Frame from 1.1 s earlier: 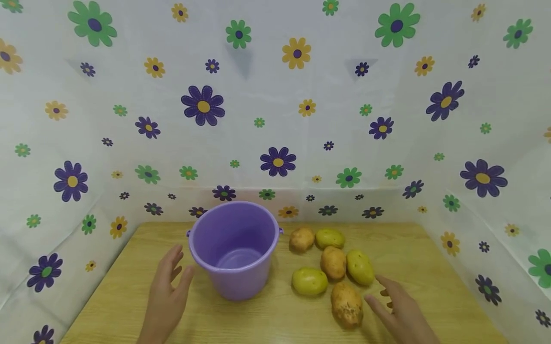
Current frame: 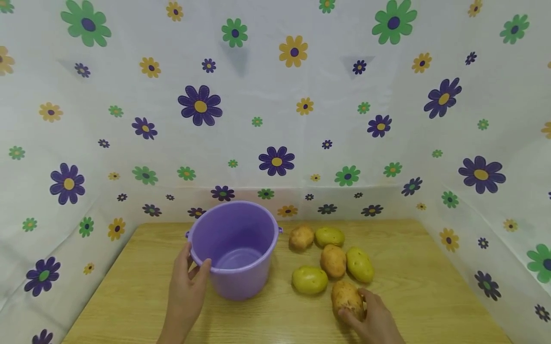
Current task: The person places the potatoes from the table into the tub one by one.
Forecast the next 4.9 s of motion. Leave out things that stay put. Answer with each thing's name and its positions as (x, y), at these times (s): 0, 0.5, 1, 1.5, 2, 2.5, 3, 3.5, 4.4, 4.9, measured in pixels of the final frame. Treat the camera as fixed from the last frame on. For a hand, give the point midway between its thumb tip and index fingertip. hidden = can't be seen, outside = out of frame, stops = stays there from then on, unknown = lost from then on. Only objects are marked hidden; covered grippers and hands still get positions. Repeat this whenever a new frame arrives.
large brown potato: (347, 300) (346, 300) (346, 300) (347, 301) (350, 299) (356, 282) (363, 262) (367, 239) (342, 227) (307, 223)
right hand: (346, 295) (346, 296) (347, 296) (347, 296) (352, 294) (358, 279) (365, 257) (369, 237) (344, 225) (311, 222)

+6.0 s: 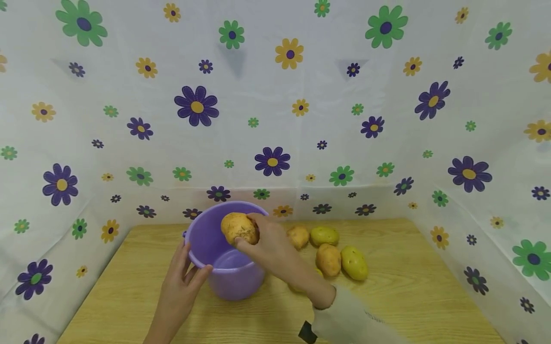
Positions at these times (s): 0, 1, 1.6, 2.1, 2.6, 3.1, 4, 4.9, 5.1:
large brown potato: (238, 228) (214, 240) hidden hidden (241, 259) stops
right hand: (243, 226) (221, 236) (220, 240) (225, 236) (244, 225) (267, 216) (322, 215) (367, 228) (370, 232)

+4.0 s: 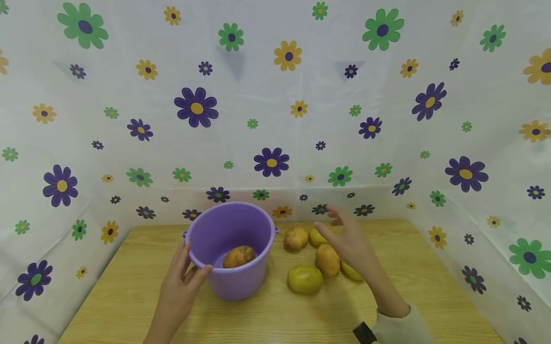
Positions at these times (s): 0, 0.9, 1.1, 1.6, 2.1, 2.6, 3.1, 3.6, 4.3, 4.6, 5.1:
yellow-green potato: (350, 270) (350, 270) (350, 270) (350, 270) (352, 263) (352, 263) (353, 263) (353, 262) (354, 261) (356, 260) (359, 252)
right hand: (321, 215) (366, 228) (369, 232) (364, 249) (357, 261) (356, 262) (355, 261) (355, 261) (356, 260) (358, 259) (360, 251)

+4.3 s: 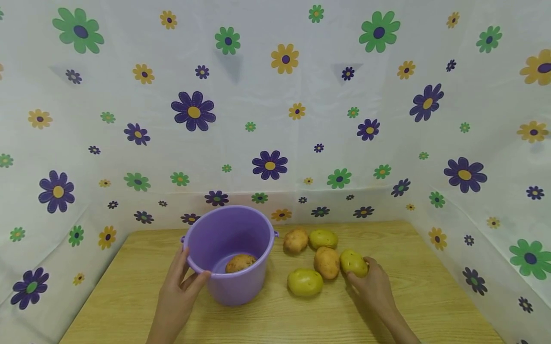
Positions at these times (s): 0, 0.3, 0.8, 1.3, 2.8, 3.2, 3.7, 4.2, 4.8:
yellow-green potato: (354, 264) (356, 263) (358, 255) (364, 235) (359, 207) (342, 208) (316, 209) (281, 214) (240, 226)
right hand: (356, 263) (358, 261) (359, 253) (364, 235) (359, 208) (343, 208) (318, 211) (284, 214) (244, 226)

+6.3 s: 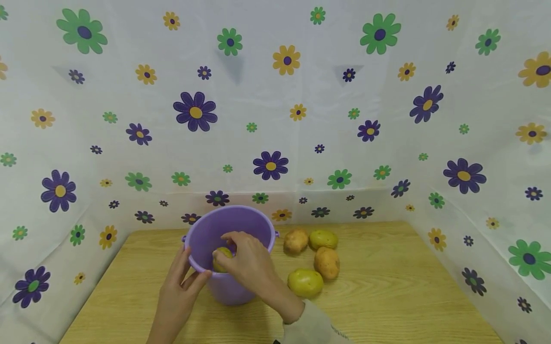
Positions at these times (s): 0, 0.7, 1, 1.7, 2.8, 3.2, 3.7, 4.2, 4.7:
right hand: (222, 243) (223, 240) (230, 236) (253, 224) (305, 220) (325, 221) (347, 225) (346, 230) (340, 243)

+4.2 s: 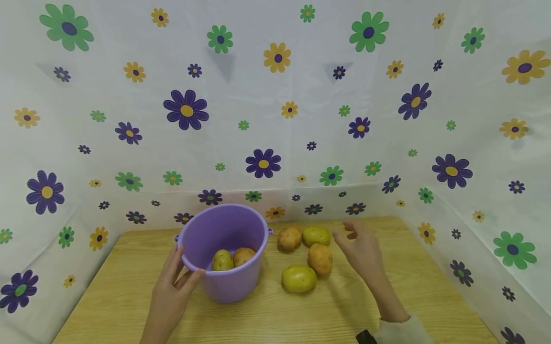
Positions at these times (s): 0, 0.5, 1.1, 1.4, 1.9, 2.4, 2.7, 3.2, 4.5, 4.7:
medium orange-brown potato: (320, 259) (320, 259) (320, 260) (320, 259) (319, 259) (319, 259) (319, 259) (323, 259) (327, 252) (328, 248)
right hand: (338, 226) (332, 239) (328, 253) (326, 255) (324, 254) (324, 255) (323, 256) (328, 257) (332, 249) (332, 245)

